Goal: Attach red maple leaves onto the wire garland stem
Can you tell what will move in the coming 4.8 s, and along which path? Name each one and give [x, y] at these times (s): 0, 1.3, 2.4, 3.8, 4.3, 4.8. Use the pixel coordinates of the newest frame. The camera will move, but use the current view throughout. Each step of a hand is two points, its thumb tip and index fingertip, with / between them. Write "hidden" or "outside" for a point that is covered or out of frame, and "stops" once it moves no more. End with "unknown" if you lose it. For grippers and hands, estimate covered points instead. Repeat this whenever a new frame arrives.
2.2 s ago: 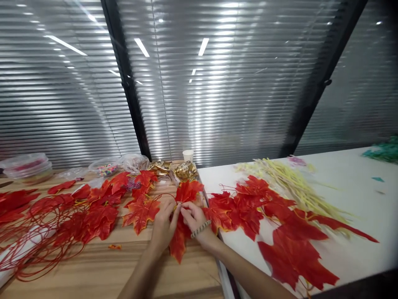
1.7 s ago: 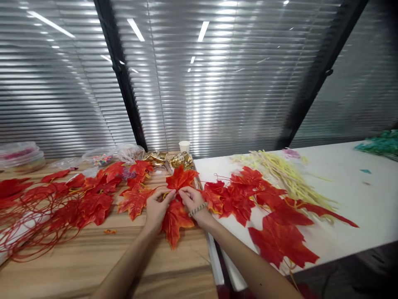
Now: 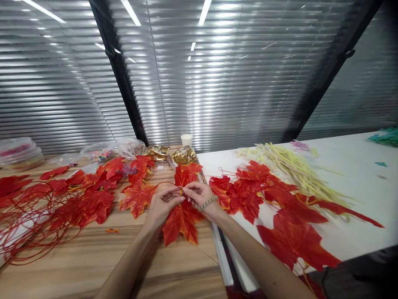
red maple leaf garland on red wire: [243, 194] [242, 194] [251, 189] stops
red-orange maple leaf: [181, 221] [173, 228] [183, 219] [185, 221] [187, 222] [187, 225]
left hand: [185, 199]/[181, 190] [184, 196]/[182, 200] [184, 198]/[181, 188] [186, 198]/[184, 189] stops

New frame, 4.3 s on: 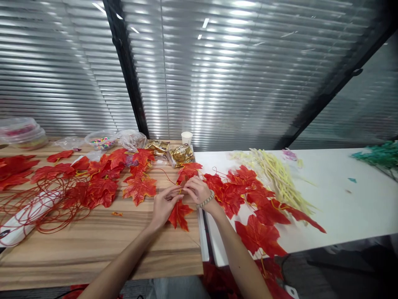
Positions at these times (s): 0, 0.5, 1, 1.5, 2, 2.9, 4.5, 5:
red maple leaf garland on red wire: [234, 191] [233, 192] [233, 193] [233, 197] [232, 199] [231, 198] [251, 193] [248, 196]
red-orange maple leaf: [180, 213] [180, 215] [182, 215] [178, 215] [180, 216] [182, 201] [283, 124] [293, 187]
left hand: [182, 195]/[180, 186] [182, 195]/[181, 188] [180, 196]/[181, 183] [177, 191]/[177, 183] [178, 193]/[177, 180] [152, 175]/[157, 177] [129, 170]/[132, 172] [141, 172]/[144, 172]
right hand: [185, 188]/[183, 191] [183, 189]/[181, 193] [180, 189]/[181, 191] [180, 188]/[177, 186] [179, 189]/[177, 191] [179, 189]/[176, 188] [314, 122]/[311, 119] unknown

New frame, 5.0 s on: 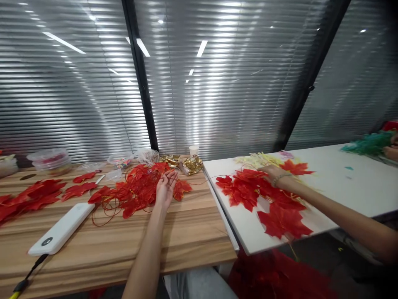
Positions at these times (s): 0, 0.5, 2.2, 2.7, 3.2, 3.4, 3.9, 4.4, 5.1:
red maple leaf garland on red wire: [261, 185] [259, 187] [270, 191] [258, 191] [262, 191] [264, 191] [264, 190] stops
red-orange maple leaf: [181, 189] [181, 189] [181, 189] [181, 189] [181, 189] [181, 189] [190, 179] [212, 178] [210, 183]
left hand: [165, 174]/[168, 173] [158, 174]/[160, 172] [139, 181]/[143, 176] [162, 175]/[164, 180] [180, 195]/[178, 188] [183, 170]/[181, 173] [186, 170]/[185, 173] [207, 173]/[208, 173] [207, 177]/[208, 176]

